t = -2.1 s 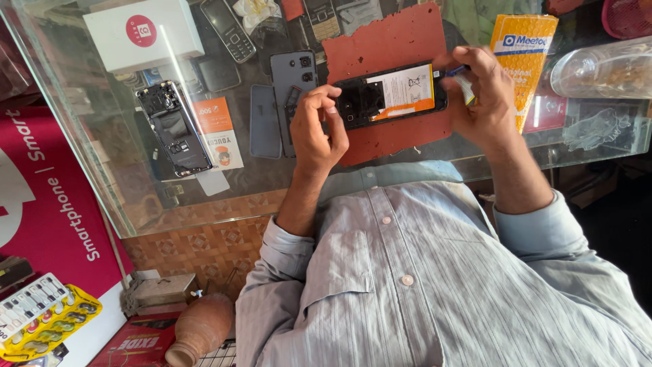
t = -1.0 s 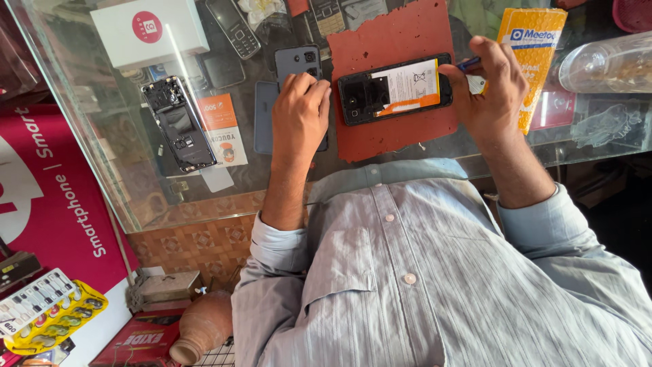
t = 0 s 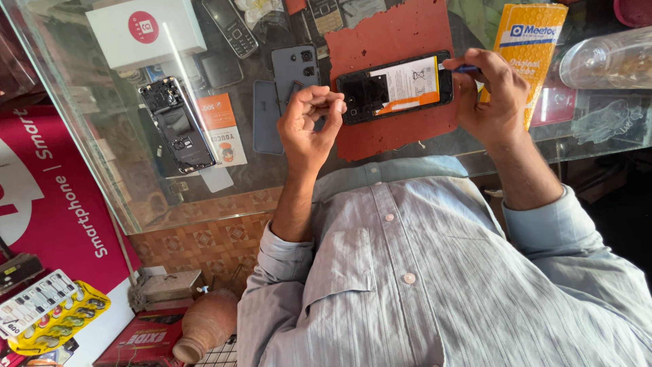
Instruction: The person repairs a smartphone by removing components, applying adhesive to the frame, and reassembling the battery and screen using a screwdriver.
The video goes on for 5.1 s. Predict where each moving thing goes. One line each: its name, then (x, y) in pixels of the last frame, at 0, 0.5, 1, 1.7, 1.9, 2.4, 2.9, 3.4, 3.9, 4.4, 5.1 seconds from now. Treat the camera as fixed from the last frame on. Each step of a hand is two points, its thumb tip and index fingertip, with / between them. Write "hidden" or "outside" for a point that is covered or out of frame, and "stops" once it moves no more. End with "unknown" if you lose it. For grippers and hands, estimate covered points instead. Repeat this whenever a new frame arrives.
blue precision screwdriver: (466, 68) (462, 79) (398, 143) (364, 125) (353, 120) (357, 124) (343, 122) (359, 116) (375, 107) (373, 110) (350, 124)
left hand: (340, 105)/(327, 91) (350, 135)/(322, 123) (370, 151)/(339, 140) (342, 114)/(316, 101) (344, 128)/(326, 106) (349, 134)/(337, 113) (345, 135)/(347, 107) (340, 129)/(334, 106) (353, 131)/(349, 121) stops
right hand: (458, 71)/(469, 51) (438, 89)/(492, 51) (384, 147)/(413, 120) (360, 116)/(340, 101) (364, 120)/(345, 101) (368, 124)/(355, 105) (361, 134)/(348, 115) (361, 126)/(365, 103) (373, 116)/(386, 84) (371, 117)/(381, 87) (360, 129)/(354, 115)

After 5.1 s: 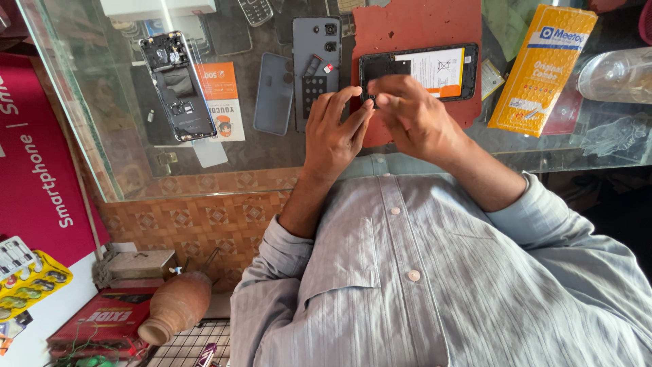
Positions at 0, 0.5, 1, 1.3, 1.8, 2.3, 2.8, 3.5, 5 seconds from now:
blue precision screwdriver: (377, 102) (384, 103) hidden hidden hidden hidden hidden (398, 97) (500, 88)
left hand: (371, 112)/(369, 101) (333, 69)/(335, 60) (332, 68)/(330, 73) (330, 66)/(326, 72) (337, 66)/(333, 72) (338, 71)/(334, 77) (331, 79)/(327, 79) (361, 112)/(338, 95) (464, 88)/(450, 54)
right hand: (382, 111)/(389, 91) (375, 109)/(388, 91) (378, 108)/(383, 88) (386, 111)/(385, 92) (376, 111)/(380, 95) (379, 116)/(402, 94) (389, 114)/(400, 88) (386, 103)/(398, 87) (494, 93)/(503, 75)

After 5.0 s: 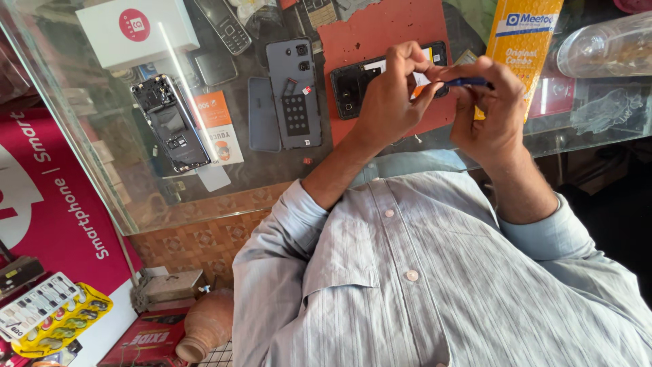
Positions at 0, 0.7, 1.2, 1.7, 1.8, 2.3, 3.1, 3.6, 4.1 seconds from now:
blue precision screwdriver: (466, 82) (473, 71) (474, 66) (458, 73) (459, 71) (466, 75) (493, 63) (496, 65) (477, 70)
left hand: (438, 84)/(417, 54) (426, 93)/(433, 50) (431, 95)/(428, 53) (421, 105)/(409, 80) stops
right hand: (463, 86)/(464, 69) (471, 73)/(493, 46) (456, 67)/(493, 41) (449, 80)/(473, 58) (446, 71)/(468, 53) (447, 69)/(481, 55) (466, 69)/(535, 46) (479, 70)/(533, 55) (471, 79)/(506, 66)

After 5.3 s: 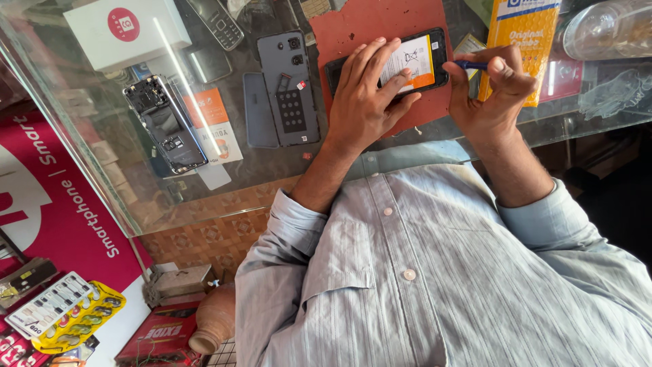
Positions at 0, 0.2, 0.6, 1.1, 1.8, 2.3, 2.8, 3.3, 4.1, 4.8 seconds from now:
blue precision screwdriver: (471, 64) (464, 67) (473, 61) (477, 57) (468, 59) (480, 55) (470, 59) (472, 63) (479, 54) (515, 75)
left hand: (419, 94)/(406, 72) (419, 94)/(406, 73) (420, 94)/(406, 73) (419, 94)/(406, 72) (419, 95)/(406, 71) (420, 95)/(406, 73) (419, 96)/(404, 74) (412, 92)/(400, 77) (300, 59)/(296, 60) (304, 107)/(293, 105)
right hand: (456, 65)/(493, 62) (458, 67)/(485, 63) (457, 66)/(495, 55) (459, 63)/(508, 55) (455, 64)/(488, 55) (463, 66)/(505, 52) (451, 58)/(490, 54) (454, 63)/(499, 55) (465, 59)/(506, 37) (487, 73)/(559, 45)

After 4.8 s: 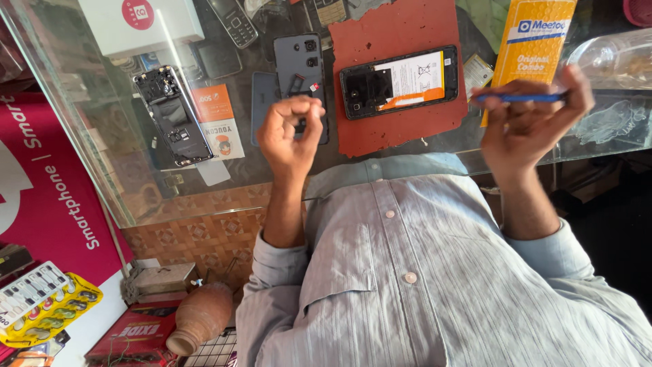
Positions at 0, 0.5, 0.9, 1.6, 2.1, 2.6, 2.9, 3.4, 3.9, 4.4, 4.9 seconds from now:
blue precision screwdriver: (520, 98) (424, 155) (418, 156) (370, 120) (360, 93) (362, 91) hidden hidden hidden hidden hidden
left hand: (317, 109)/(307, 106) (375, 152)/(347, 137) (376, 154)/(348, 141) (362, 117)/(341, 114) (348, 102)/(331, 80) (351, 102)/(333, 81) (363, 95)/(336, 78) (348, 101)/(328, 88) (297, 99)/(293, 90) (325, 87)/(322, 90) (327, 91)/(321, 92)
right hand: (493, 94)/(563, 74) (404, 157)/(442, 151) (398, 160)/(433, 146) (381, 125)/(376, 110) (374, 94)/(356, 75) (364, 92)/(354, 67) (366, 96)/(339, 74) (358, 98)/(345, 80) (358, 93)/(348, 78) (352, 102)/(343, 93) (363, 95)/(354, 91)

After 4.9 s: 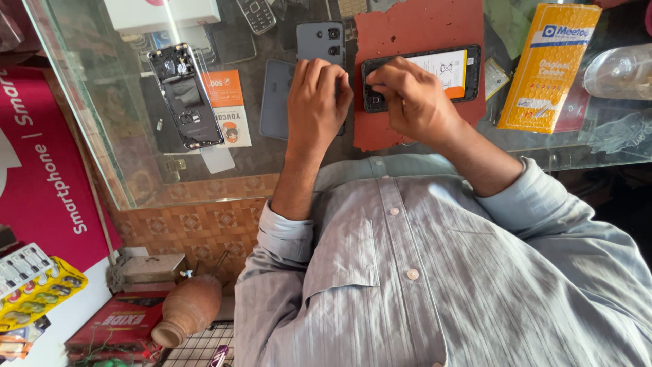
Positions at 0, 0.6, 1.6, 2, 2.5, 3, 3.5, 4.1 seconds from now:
blue precision screwdriver: hidden hidden (404, 75) (409, 105) (394, 117) (380, 113) (373, 93) (374, 90)
left hand: (343, 79)/(339, 79) (345, 104)/(338, 104) (359, 115)/(324, 95) (371, 118)/(333, 101) (369, 116)/(332, 100) (369, 109)/(337, 94) (356, 109)/(338, 79) (354, 108)/(335, 79)
right hand: (381, 85)/(375, 77) (381, 84)/(374, 78) (393, 78)/(407, 47) (390, 111)/(424, 77) (381, 120)/(401, 94) (384, 118)/(380, 94) (380, 94)/(369, 72) (380, 94)/(370, 73)

